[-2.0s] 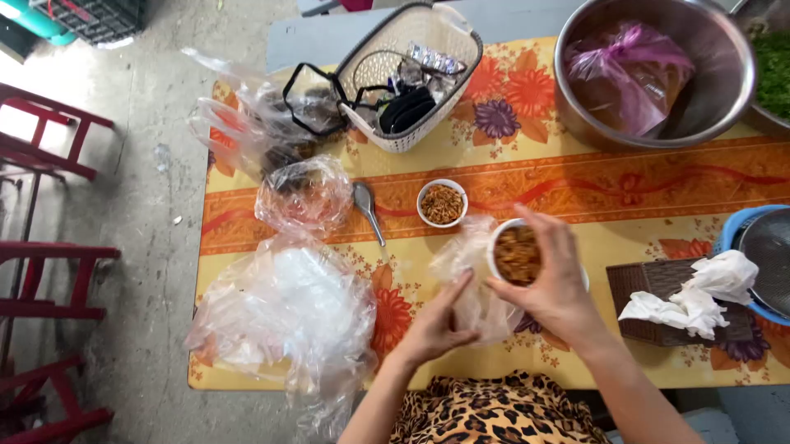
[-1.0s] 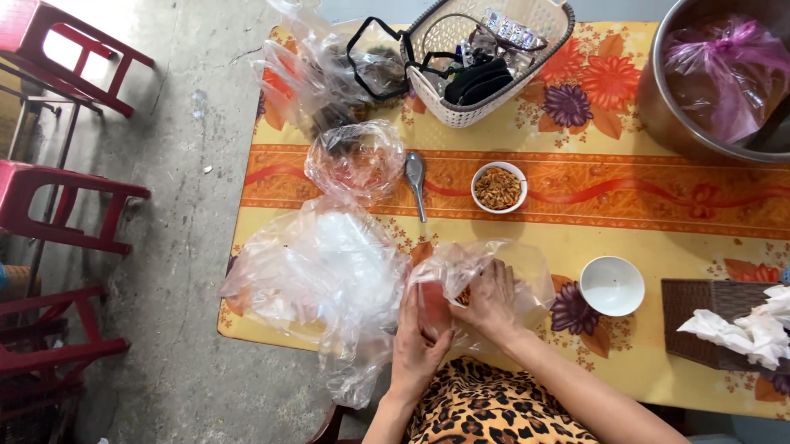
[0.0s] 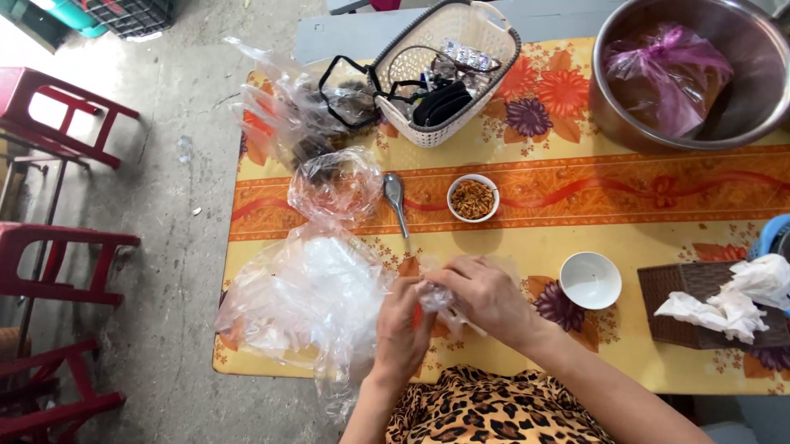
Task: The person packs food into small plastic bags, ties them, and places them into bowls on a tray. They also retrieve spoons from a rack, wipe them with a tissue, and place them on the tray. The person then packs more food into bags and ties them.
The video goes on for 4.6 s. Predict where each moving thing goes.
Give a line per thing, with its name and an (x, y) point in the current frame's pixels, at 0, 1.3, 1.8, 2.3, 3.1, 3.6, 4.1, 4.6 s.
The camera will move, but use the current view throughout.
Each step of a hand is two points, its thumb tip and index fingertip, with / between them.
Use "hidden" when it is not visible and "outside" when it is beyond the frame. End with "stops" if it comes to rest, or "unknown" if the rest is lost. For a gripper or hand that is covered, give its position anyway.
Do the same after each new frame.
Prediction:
small white cup of fried food: (454, 308) (475, 278) (469, 287) (474, 303) (474, 308) (473, 310) (504, 296) (541, 287)
small clear plastic bag: (449, 300) (469, 276) (470, 284) (468, 296) (470, 296) (475, 299) (505, 289) (543, 279)
left hand: (439, 301)/(436, 284) (472, 265)/(465, 275) (463, 294)/(457, 292) (470, 299)/(455, 300) (462, 296)/(463, 286) (458, 293)/(462, 285) (503, 292)/(489, 267) (536, 274)/(533, 259)
right hand: (434, 295)/(427, 278) (450, 345)/(441, 324) (485, 299)/(478, 305) (474, 284)/(478, 283) (478, 291)/(475, 285) (467, 291)/(472, 288) (499, 267)/(505, 275) (536, 263)/(539, 270)

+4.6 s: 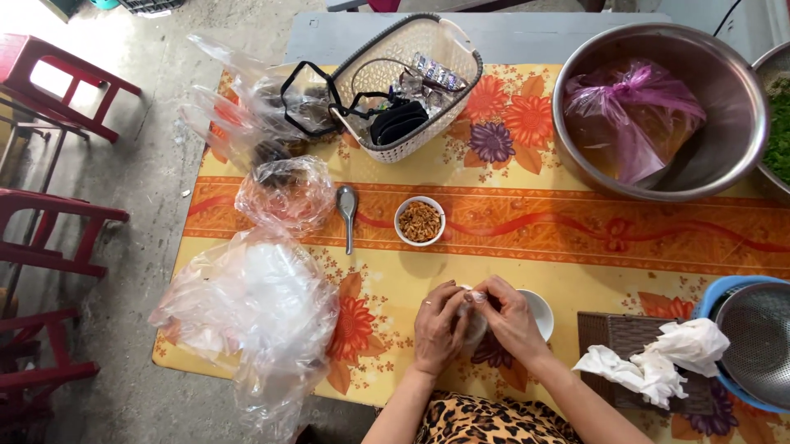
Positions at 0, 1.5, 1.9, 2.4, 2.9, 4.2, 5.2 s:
small white cup of fried food: (469, 321) (488, 273) stops
small white cup of fried food: (420, 222) (420, 222) (420, 222) (420, 222) (420, 222) (420, 222) (423, 247)
small clear plastic bag: (470, 313) (492, 265) stops
small clear plastic bag: hidden hidden (229, 317) (229, 336) (367, 251) (363, 302) (363, 319)
left hand: (467, 306)/(467, 291) (221, 346)/(187, 342) (184, 338)/(188, 337) (184, 322)/(204, 327) (304, 299)/(299, 304) (336, 343)/(328, 308) (350, 323)/(334, 274)
right hand: (469, 296)/(471, 303) (366, 306)/(371, 285) (230, 384)/(227, 340) (267, 305)/(285, 273) (399, 290)/(407, 261) (403, 258)/(436, 192) (401, 279)/(421, 207)

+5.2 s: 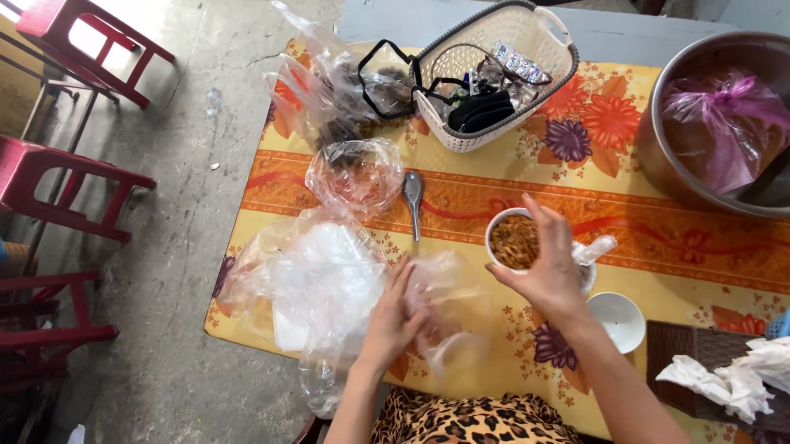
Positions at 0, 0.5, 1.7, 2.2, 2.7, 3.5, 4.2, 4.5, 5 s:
small white cup of fried food: (515, 241) (457, 291) (421, 300) (415, 322) hidden hidden (459, 278) (458, 289) (450, 295)
small clear plastic bag: (444, 308) (433, 289) (429, 306) (407, 302) (410, 323) (503, 299) (459, 276) (460, 287) (453, 295)
left hand: (431, 311)/(415, 260) (422, 315)/(403, 266) (396, 304)/(390, 268) (418, 321)/(397, 295) (459, 310)/(445, 268) (486, 308)/(490, 298) (462, 277)/(449, 284) (465, 291)/(450, 300) (460, 308)/(460, 309)
right hand: (489, 271)/(523, 199) (443, 322)/(460, 239) (470, 343)/(446, 298) (416, 302)/(412, 294) (401, 344)/(400, 335) (557, 274)/(550, 263) (464, 319)/(456, 312) (484, 292)/(479, 294) (478, 315)/(471, 313)

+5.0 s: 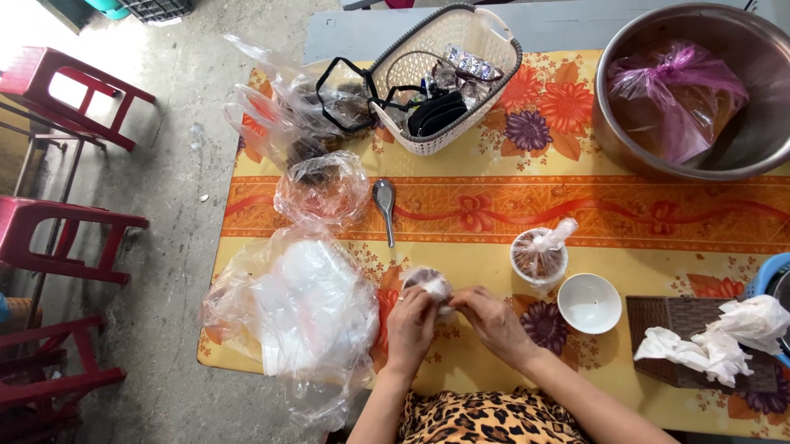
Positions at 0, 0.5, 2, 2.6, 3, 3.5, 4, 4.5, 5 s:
small white cup of fried food: (426, 290) (427, 301) (440, 318) (432, 320) (428, 317) (424, 312) (423, 312) (421, 311) (429, 308)
small clear plastic bag: (430, 290) (428, 299) (439, 308) (432, 313) (429, 311) (426, 313) (425, 314) (423, 312) (426, 323)
left hand: (437, 301)/(437, 302) (437, 300)/(422, 313) (437, 311)/(437, 298) (432, 315)/(434, 299) (419, 307)/(425, 298) (428, 321)/(424, 312) (430, 329)/(419, 320) (424, 324)/(422, 314) (431, 316)/(434, 295)
right hand: (455, 307)/(448, 305) (450, 315)/(446, 309) (444, 306)/(439, 292) (438, 305)/(430, 288) (436, 313)/(427, 288) (436, 318)/(431, 314) (432, 317)/(427, 308) (427, 317)/(428, 320) (423, 317)/(419, 313)

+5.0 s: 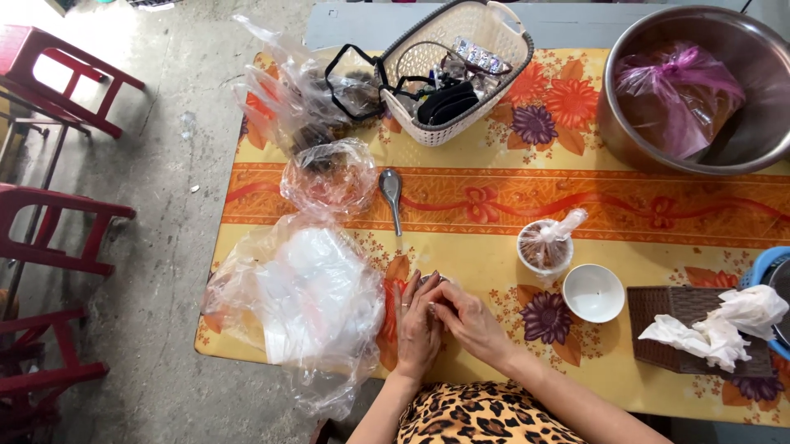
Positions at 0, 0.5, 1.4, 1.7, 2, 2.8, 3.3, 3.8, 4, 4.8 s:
small white cup of fried food: (544, 248) (544, 248) (525, 245) (379, 292) (187, 356) outside (50, 61) outside outside outside
small white cup of fried food: (439, 298) (449, 293) (450, 305) (335, 333) (147, 395) outside outside outside outside outside
small clear plastic bag: (549, 241) (549, 241) (527, 240) (376, 288) (181, 355) outside (45, 56) outside outside outside
small clear plastic bag: (434, 313) (445, 308) (452, 303) (335, 333) (145, 396) outside outside outside outside outside
left hand: (439, 306)/(442, 286) (454, 306)/(455, 289) (463, 322)/(427, 267) (377, 341)/(315, 295) (225, 387)/(155, 350) (28, 242)/outside (25, 58)/(10, 32) outside outside outside
right hand: (432, 306)/(427, 303) (437, 312)/(433, 311) (509, 263)/(517, 212) (375, 311)/(372, 245) (216, 372)/(176, 314) (26, 229)/outside (61, 82)/(75, 32) outside outside outside

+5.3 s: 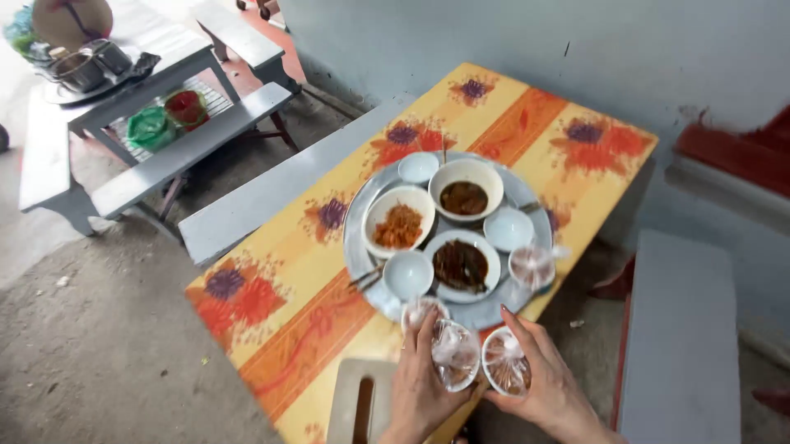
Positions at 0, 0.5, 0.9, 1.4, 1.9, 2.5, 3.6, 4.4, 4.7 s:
small white cup of fried food: (507, 361) (533, 182) (521, 190) (510, 165) (496, 152) hidden hidden hidden hidden
small white cup of fried food: (453, 355) (436, 208) (384, 165) (386, 163) (380, 148) hidden hidden hidden hidden
small clear plastic bag: (507, 359) (532, 178) (519, 185) (509, 156) (504, 133) hidden hidden hidden hidden
small clear plastic bag: (453, 353) (434, 205) (384, 163) (384, 160) (378, 144) hidden hidden hidden hidden
left hand: (479, 381)/(435, 311) (455, 250)/(411, 212) (403, 199)/(359, 184) (401, 190)/(364, 177) (341, 307)/(303, 316) outside unknown
right hand: (490, 397)/(508, 309) (520, 203)/(536, 152) (518, 215)/(516, 167) (497, 187)/(499, 150) (479, 172)/(472, 137) outside unknown

